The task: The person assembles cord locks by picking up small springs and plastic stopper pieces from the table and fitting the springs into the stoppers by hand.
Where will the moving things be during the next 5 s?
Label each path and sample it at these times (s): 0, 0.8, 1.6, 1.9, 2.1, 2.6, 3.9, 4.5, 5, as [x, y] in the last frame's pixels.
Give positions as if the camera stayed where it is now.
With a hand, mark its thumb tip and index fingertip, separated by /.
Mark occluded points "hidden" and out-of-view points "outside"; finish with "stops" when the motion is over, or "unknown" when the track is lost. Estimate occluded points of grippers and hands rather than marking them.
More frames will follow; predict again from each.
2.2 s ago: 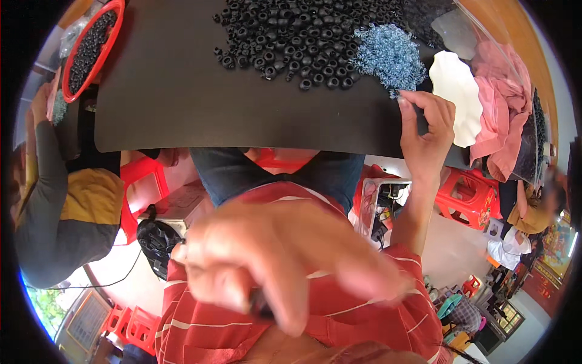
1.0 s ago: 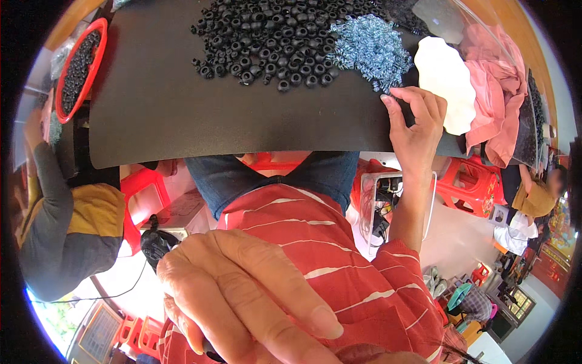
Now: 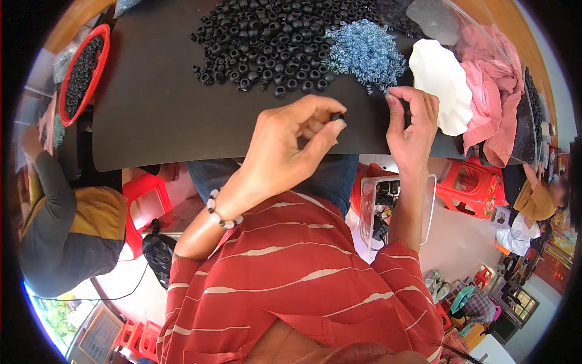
black round cord lock body: [337, 118] [376, 99] hidden hidden hidden hidden hidden hidden hidden
left hand: [332, 126]/[339, 110] [375, 106]/[377, 92] [375, 108]/[374, 98] [366, 91]/[359, 92] [360, 83]/[350, 89] [365, 94]/[363, 88] [364, 92]/[357, 88] unknown
right hand: [393, 98]/[395, 93] [389, 102]/[389, 98] [391, 99]/[388, 98] [390, 95]/[391, 93] [386, 97]/[390, 90] [383, 93]/[384, 93] [407, 95]/[403, 69] [397, 94]/[393, 78] [397, 94]/[399, 72]

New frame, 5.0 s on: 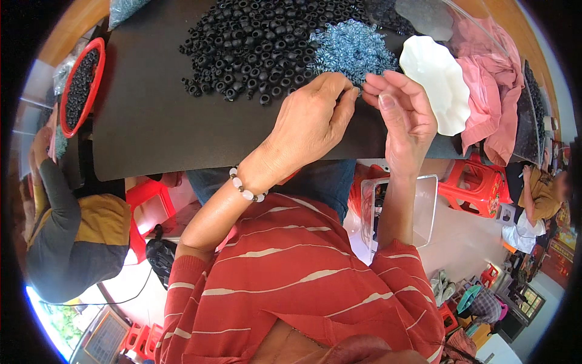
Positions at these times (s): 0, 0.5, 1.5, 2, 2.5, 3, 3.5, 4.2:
small bluish metal spring: hidden hidden hidden hidden hidden [346, 115] [335, 120] [332, 124]
left hand: [352, 96]/[345, 95] [348, 95]/[344, 93] [349, 95]/[343, 94] [345, 92]/[342, 91] [346, 90]/[343, 91] [334, 109]/[339, 133] [321, 119]/[332, 142] [325, 117]/[319, 125]
right hand: [384, 96]/[387, 73] [396, 106]/[384, 75] [392, 116]/[388, 125] [398, 118]/[397, 128] [394, 112]/[388, 117] [346, 121]/[351, 110] [342, 121]/[339, 116] [338, 121]/[341, 121]

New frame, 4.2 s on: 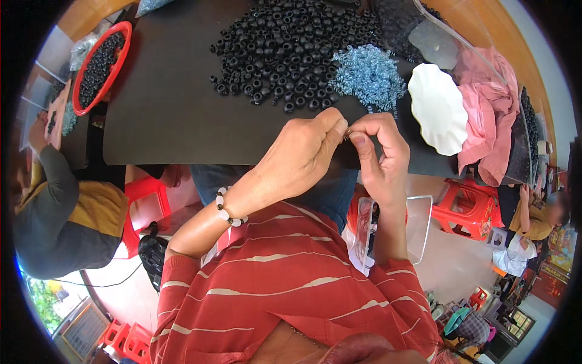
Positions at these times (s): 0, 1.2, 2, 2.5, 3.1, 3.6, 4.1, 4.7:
black round cord lock body: hidden hidden [302, 151] [288, 149] [287, 153] [288, 153] [289, 166] [274, 165]
small bluish metal spring: [347, 136] hidden [325, 145] [314, 151] [299, 155] [295, 160] hidden hidden
left hand: [342, 128]/[335, 135] [331, 118]/[330, 139] [300, 160]/[303, 140] [278, 152]/[297, 136] [269, 147]/[301, 143] [273, 150]/[299, 147] [278, 160]/[298, 172] [264, 167]/[286, 162]
right hand: [353, 134]/[356, 133] [343, 127]/[346, 122] [329, 149]/[330, 142] [315, 155]/[320, 148] [302, 159]/[306, 151] [304, 164]/[301, 157] [293, 170]/[295, 157] [275, 172]/[279, 154]

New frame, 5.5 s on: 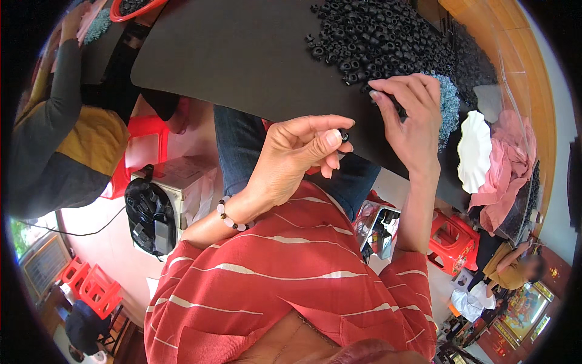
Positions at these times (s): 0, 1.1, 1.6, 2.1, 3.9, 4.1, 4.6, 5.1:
black round cord lock body: [343, 136] [354, 130] [362, 143] [360, 157] [532, 76] hidden hidden hidden
small black cord lock plunger: hidden [382, 130] [374, 144] [368, 158] hidden hidden hidden hidden
left hand: [335, 135]/[348, 126] [352, 136]/[357, 120] [361, 152]/[363, 132] [359, 165]/[365, 146] [356, 114]/[355, 111] [354, 114]/[349, 120] [356, 114]/[351, 117] [369, 116]/[372, 95]
right hand: [380, 97]/[378, 88] [394, 122]/[381, 117] [382, 146]/[375, 140] [374, 158]/[363, 146] [517, 84]/[517, 79] [470, 67]/[473, 53] [404, 95]/[400, 79] [374, 116]/[378, 99]

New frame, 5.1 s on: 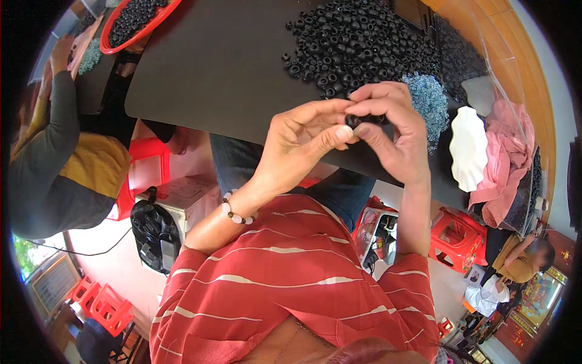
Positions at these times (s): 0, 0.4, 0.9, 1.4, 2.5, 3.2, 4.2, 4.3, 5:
black round cord lock body: [352, 121] [314, 117] [290, 113] hidden hidden hidden hidden [322, 107] [322, 107]
black round cord lock body: hidden hidden [324, 84] [317, 83] [330, 106] [313, 101] [316, 112] [319, 118] [334, 153]
left hand: [346, 129]/[350, 106] [317, 127]/[319, 107] [298, 117]/[299, 105] [300, 91]/[302, 89] [326, 102]/[326, 108] [322, 103]/[319, 96] [325, 120]/[331, 109] [318, 120]/[336, 123] [314, 145]/[338, 145]
right hand: [353, 127]/[354, 110] [359, 110]/[357, 96] [332, 96]/[336, 80] [328, 94]/[328, 78] [329, 118]/[339, 109] [372, 122]/[381, 117] [349, 125]/[357, 107] [341, 135]/[350, 110] [334, 165]/[339, 145]

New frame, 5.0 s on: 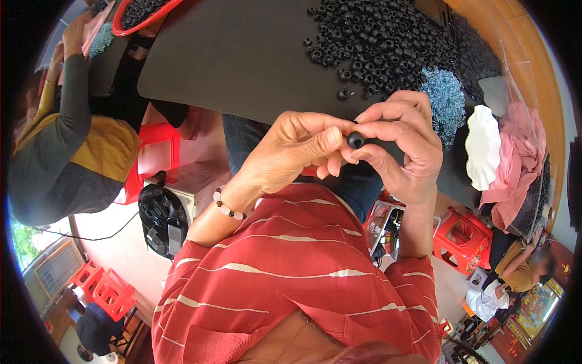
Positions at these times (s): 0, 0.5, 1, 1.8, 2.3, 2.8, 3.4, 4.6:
black round cord lock body: [356, 140] [349, 150] [343, 135] [364, 142] [366, 140] [370, 136] [388, 146] [365, 147]
small bluish metal spring: hidden hidden hidden [434, 126] [428, 123] [435, 126] [399, 146] [367, 148]
left hand: [337, 130]/[360, 132] [344, 158]/[355, 144] [345, 148]/[352, 132] [365, 155]/[365, 137] [367, 153]/[367, 138] [371, 148]/[374, 134] [379, 154]/[389, 137] [355, 151]/[367, 140]
right hand: [355, 152]/[362, 132] [360, 154]/[352, 138] [414, 118]/[415, 109] [438, 140]/[442, 136] [432, 131]/[437, 129] [440, 131]/[440, 129] [410, 144]/[396, 144] [385, 138]/[380, 134]

